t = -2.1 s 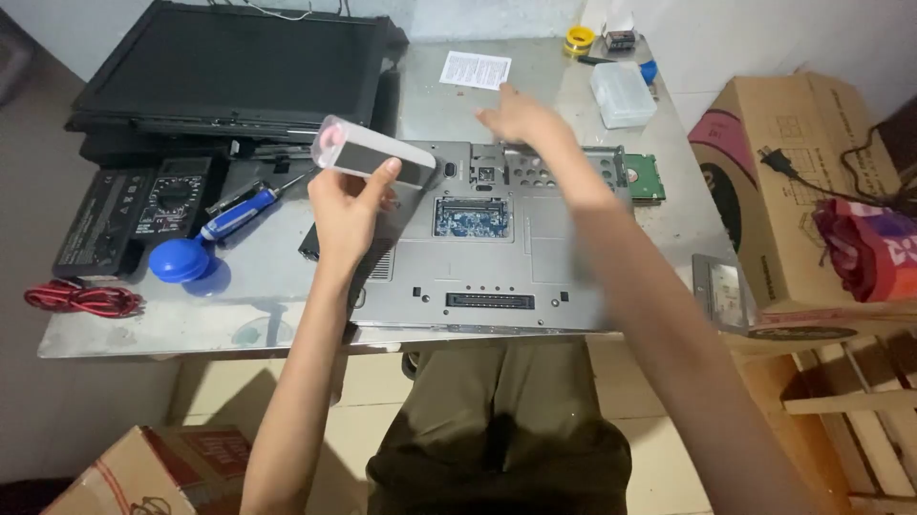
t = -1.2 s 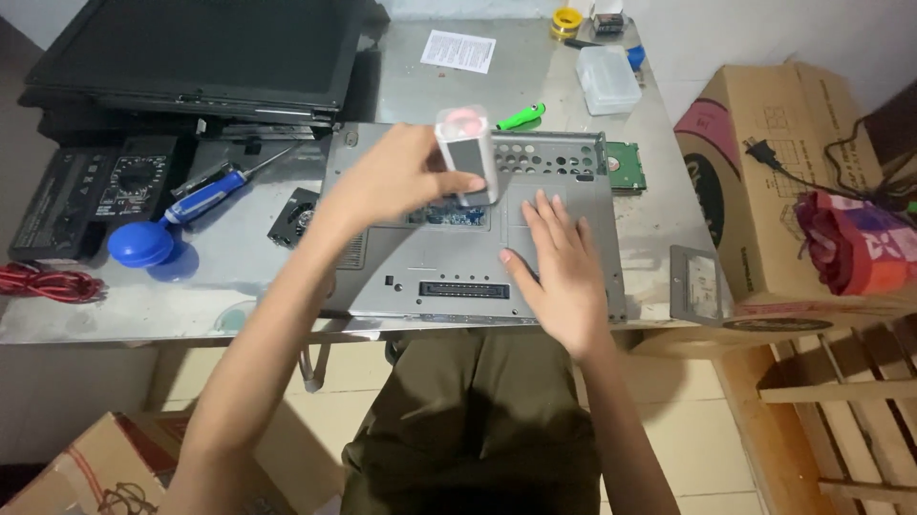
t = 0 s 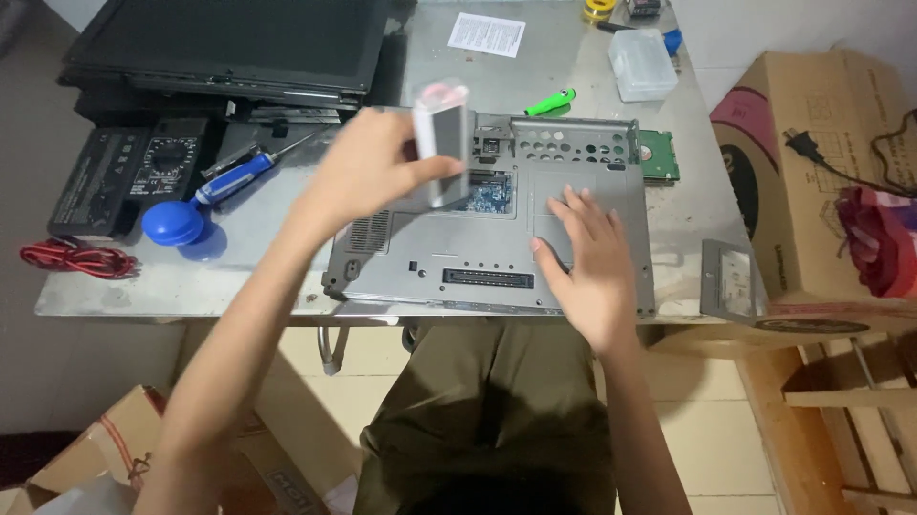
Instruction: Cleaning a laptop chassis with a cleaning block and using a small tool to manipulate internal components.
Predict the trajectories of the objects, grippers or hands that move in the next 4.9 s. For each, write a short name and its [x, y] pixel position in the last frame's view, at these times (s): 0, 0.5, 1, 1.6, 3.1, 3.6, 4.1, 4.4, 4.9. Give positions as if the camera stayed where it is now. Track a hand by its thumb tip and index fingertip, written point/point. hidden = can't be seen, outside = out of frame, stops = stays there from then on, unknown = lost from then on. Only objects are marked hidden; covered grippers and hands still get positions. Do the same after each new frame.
white and gray cleaning block with pink top: [443, 143] [381, 207] [537, 253] [483, 233] [301, 97] [280, 106] [290, 104] [309, 97] [281, 77]
left hand: [464, 166]/[427, 171] [408, 243]/[376, 241] [549, 288]/[529, 266] [489, 268]/[455, 261] [320, 105]/[305, 113] [298, 105]/[271, 137] [307, 101]/[298, 117] [329, 94]/[330, 132] [313, 98]/[281, 113]
right hand: [534, 241]/[549, 203] [531, 242]/[547, 204] [540, 245]/[551, 206] [560, 236]/[554, 208] [529, 269]/[531, 216] stops

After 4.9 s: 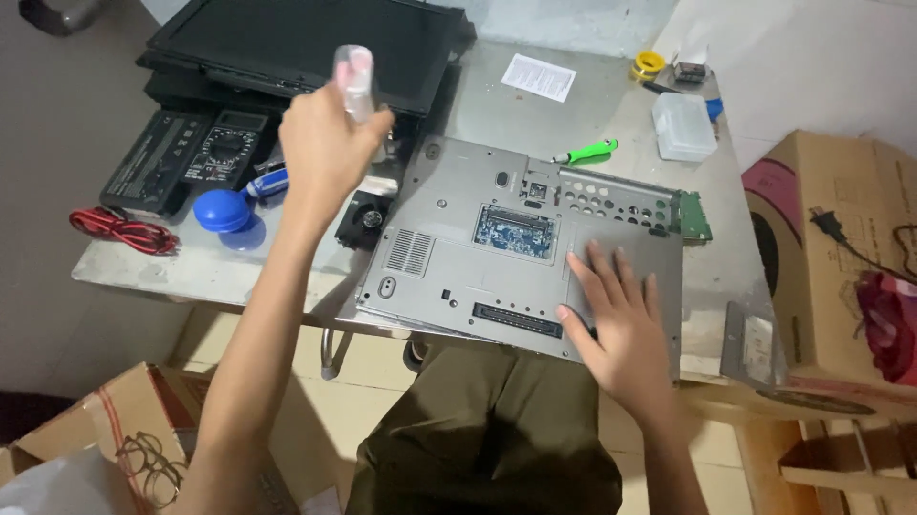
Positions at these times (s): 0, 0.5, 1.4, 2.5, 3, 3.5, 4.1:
white and gray cleaning block with pink top: [358, 93] [475, 110] [513, 69] [526, 106] [481, 135] [481, 120] [580, 122]
left hand: [383, 116]/[350, 125] [435, 69]/[434, 64] [346, 49]/[363, 75] [328, 47]/[370, 85] [332, 45]/[374, 89] stops
right hand: [563, 311]/[569, 258] [451, 123]/[469, 97] [496, 61]/[520, 77] [506, 115]/[525, 102] [461, 142]/[474, 127] [464, 118]/[472, 125] [568, 117]/[579, 89]

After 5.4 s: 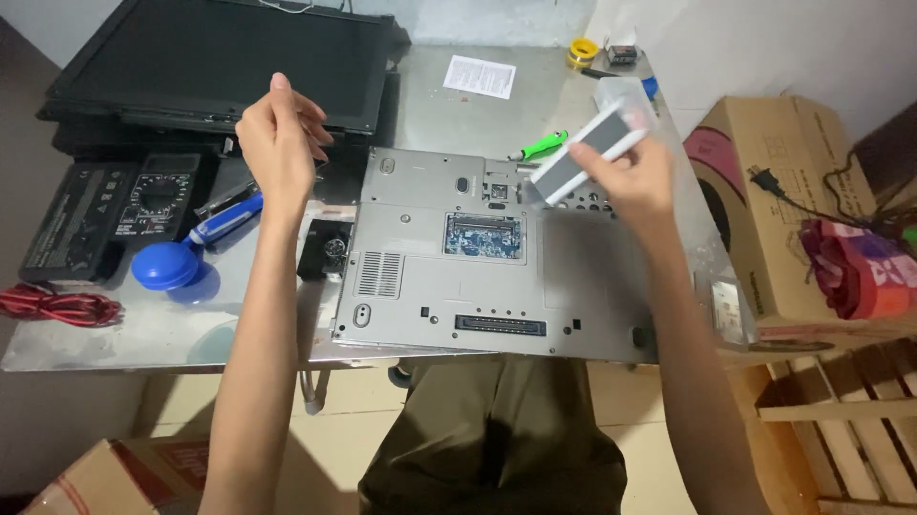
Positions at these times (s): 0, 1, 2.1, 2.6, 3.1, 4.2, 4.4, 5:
white and gray cleaning block with pink top: [587, 153] [695, 143] [719, 215] [707, 272] [679, 312] [620, 341] [647, 332] [700, 289]
left hand: [277, 75]/[328, 123] [282, 77]/[331, 128] [289, 81]/[337, 132] [293, 83]/[338, 131] stops
right hand: [575, 152]/[583, 151] [677, 142]/[689, 143] [702, 204]/[726, 214] [697, 270]/[756, 234] [660, 308]/[690, 304] [598, 330]/[630, 332] [636, 315]/[655, 318] [691, 274]/[726, 261]

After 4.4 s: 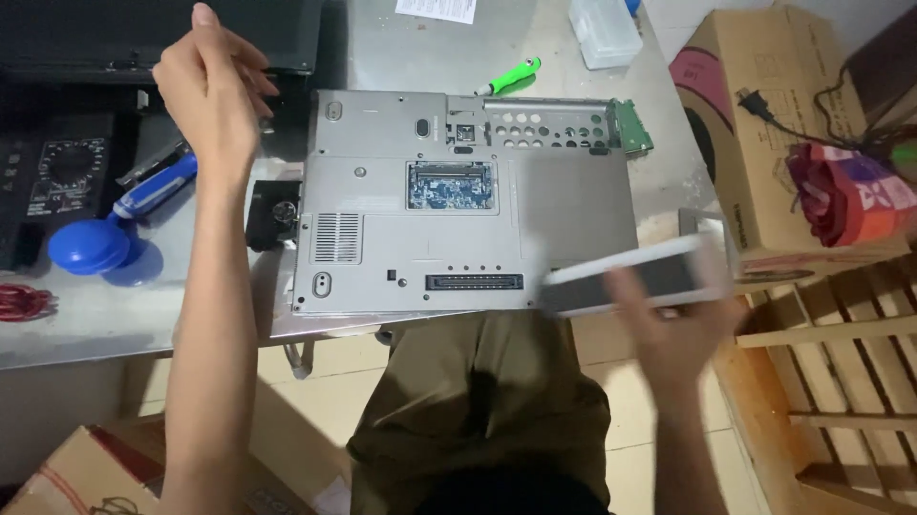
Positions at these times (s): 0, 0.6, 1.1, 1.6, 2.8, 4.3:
white and gray cleaning block with pink top: [633, 278] [689, 226] [616, 229] [552, 227] [518, 205] [611, 71]
left hand: [196, 13]/[271, 72] [192, 14]/[267, 71] [198, 16]/[270, 72] [201, 12]/[270, 74] [217, 13]/[284, 80] [204, 11]/[277, 76]
right hand: [620, 260]/[642, 262] [679, 211]/[717, 194] [604, 215]/[628, 202] [540, 221]/[560, 221] [500, 206]/[507, 200] [593, 67]/[618, 92]

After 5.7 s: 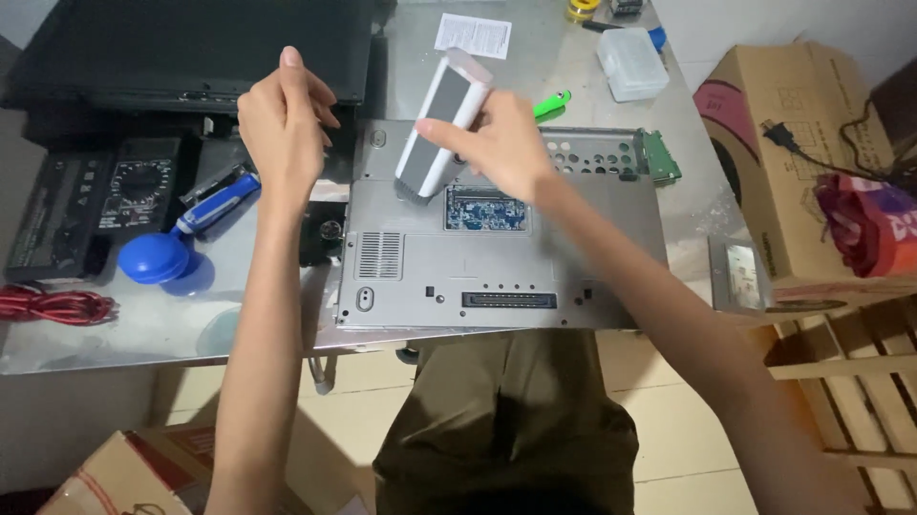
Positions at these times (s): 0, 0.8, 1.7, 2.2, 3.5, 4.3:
white and gray cleaning block with pink top: [443, 124] [526, 58] [399, 115] [426, 85] [391, 73] [508, 71]
gray laptop chassis: [504, 227] [504, 227] [506, 229] [513, 234] [516, 244] [513, 246]
left hand: [286, 52]/[337, 112] [274, 48]/[329, 108] [343, 169]/[360, 160] [320, 163]/[366, 145] [341, 146]/[355, 165] [336, 151]/[356, 164]
right hand: [426, 131]/[435, 117] [514, 50]/[524, 45] [382, 110]/[392, 108] [407, 76]/[415, 66] [366, 50]/[397, 80] [488, 59]/[509, 58]

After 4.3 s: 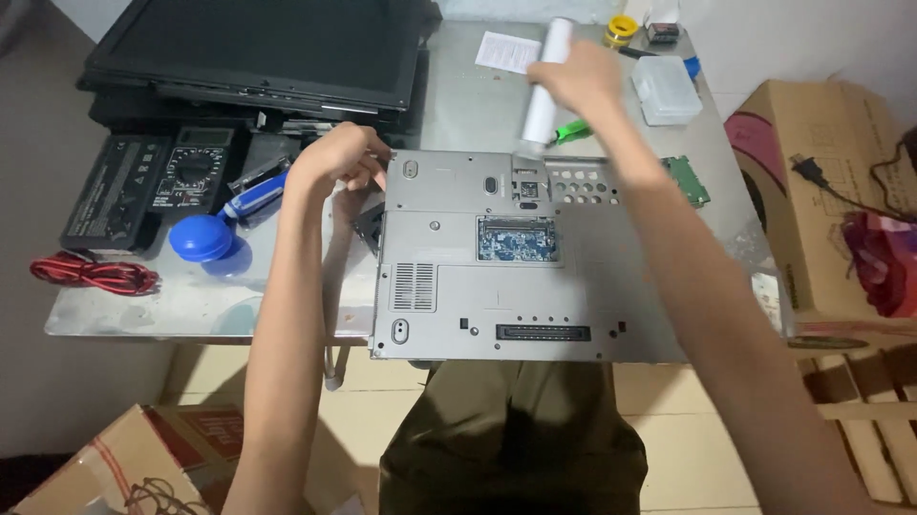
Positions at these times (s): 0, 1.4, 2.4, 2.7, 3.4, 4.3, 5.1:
white and gray cleaning block with pink top: [546, 89] [350, 188] [400, 306] [412, 353] [355, 367] [387, 220] [446, 175]
left hand: [378, 152]/[393, 167] [388, 133]/[391, 144] [379, 132]/[394, 159] [372, 134]/[384, 164] stops
right hand: [528, 76]/[548, 76] [358, 225]/[351, 188] [381, 327]/[383, 290] [383, 380]/[391, 331] [319, 389]/[336, 359] [366, 245]/[370, 198] [422, 194]/[440, 166]

